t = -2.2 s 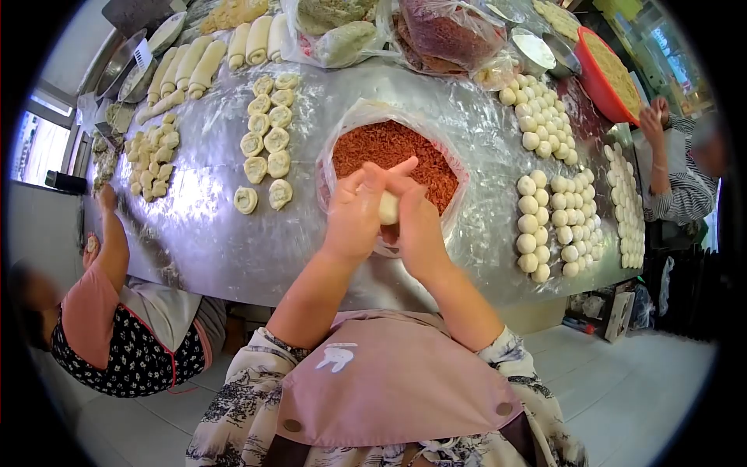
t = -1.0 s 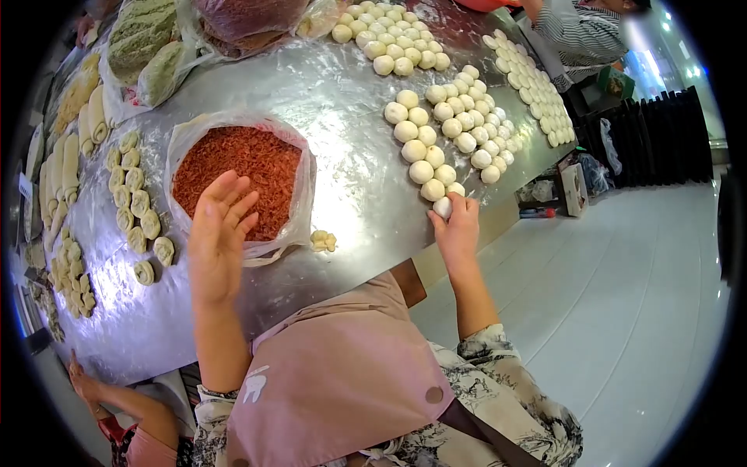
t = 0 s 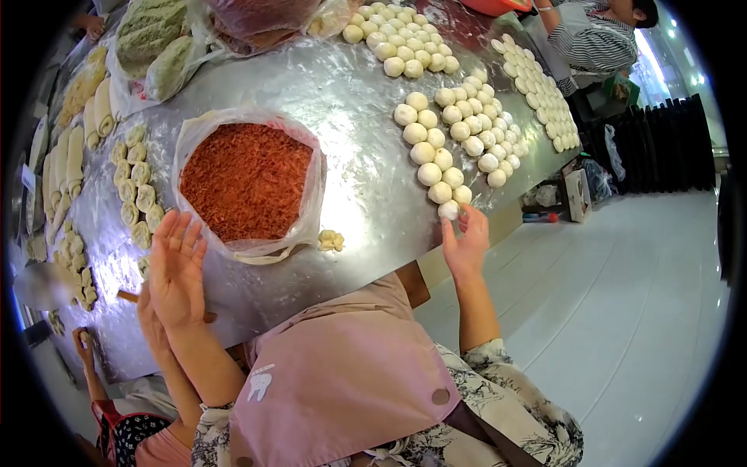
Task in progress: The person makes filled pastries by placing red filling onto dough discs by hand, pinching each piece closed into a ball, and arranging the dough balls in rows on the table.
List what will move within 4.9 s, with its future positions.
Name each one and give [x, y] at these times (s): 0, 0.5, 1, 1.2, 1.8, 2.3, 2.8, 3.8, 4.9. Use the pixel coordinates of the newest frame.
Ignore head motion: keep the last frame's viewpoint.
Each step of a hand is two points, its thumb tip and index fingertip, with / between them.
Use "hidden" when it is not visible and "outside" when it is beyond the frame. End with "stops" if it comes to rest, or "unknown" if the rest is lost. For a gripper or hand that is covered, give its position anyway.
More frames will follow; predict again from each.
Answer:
white filled dough ball: [448, 210] [440, 213] [428, 218] stops
pale dough piece: [145, 267] [145, 267] [151, 262] [149, 261] [223, 205] [213, 202] [214, 195] [221, 203] [217, 206]
pinch of red filling: hidden hidden hidden hidden [245, 162] [212, 192] [211, 187] [222, 199] hidden
left hand: [153, 240]/[173, 213] [145, 277]/[133, 280] [153, 261]/[143, 266] [150, 256]/[145, 256] [210, 189]/[229, 183] [199, 184]/[217, 165] [208, 180]/[220, 166] [212, 184]/[230, 161] [140, 222]/[187, 160]
right hand: [448, 219]/[461, 206] [406, 176]/[419, 157] [195, 214]/[183, 177] [229, 231]/[218, 213] [242, 171]/[248, 157] [223, 198]/[213, 179] [222, 188]/[218, 171] [214, 183]/[211, 171] [210, 178]/[211, 167]

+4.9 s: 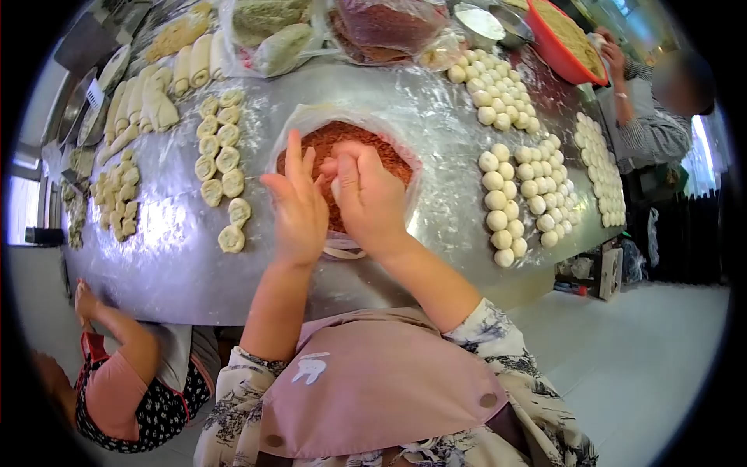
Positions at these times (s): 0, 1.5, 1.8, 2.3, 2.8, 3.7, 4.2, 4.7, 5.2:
pale dough piece: [337, 189] [329, 212] [391, 180] [477, 168] [474, 166] [464, 168] stops
pale dough disc: hidden hidden hidden [217, 220] [217, 220] [205, 215] [317, 188] [330, 184] [319, 181]
pinch of red filling: hidden hidden hidden hidden hidden hidden [355, 170] [331, 172] [322, 181]
left hand: [256, 175]/[305, 139] [299, 178]/[347, 182] [254, 178]/[305, 137] [297, 188]/[315, 170] [231, 214]/[242, 202] [204, 210]/[202, 200] [319, 175]/[328, 166] [315, 162]/[334, 153] [308, 165]/[325, 158]
right hand: [339, 163]/[337, 154] [340, 189]/[321, 192] [380, 186]/[394, 167] [474, 179]/[475, 159] [482, 171]/[478, 169] [326, 217]/[325, 194] [353, 171]/[355, 166] [338, 180]/[334, 162] [345, 171]/[347, 149]

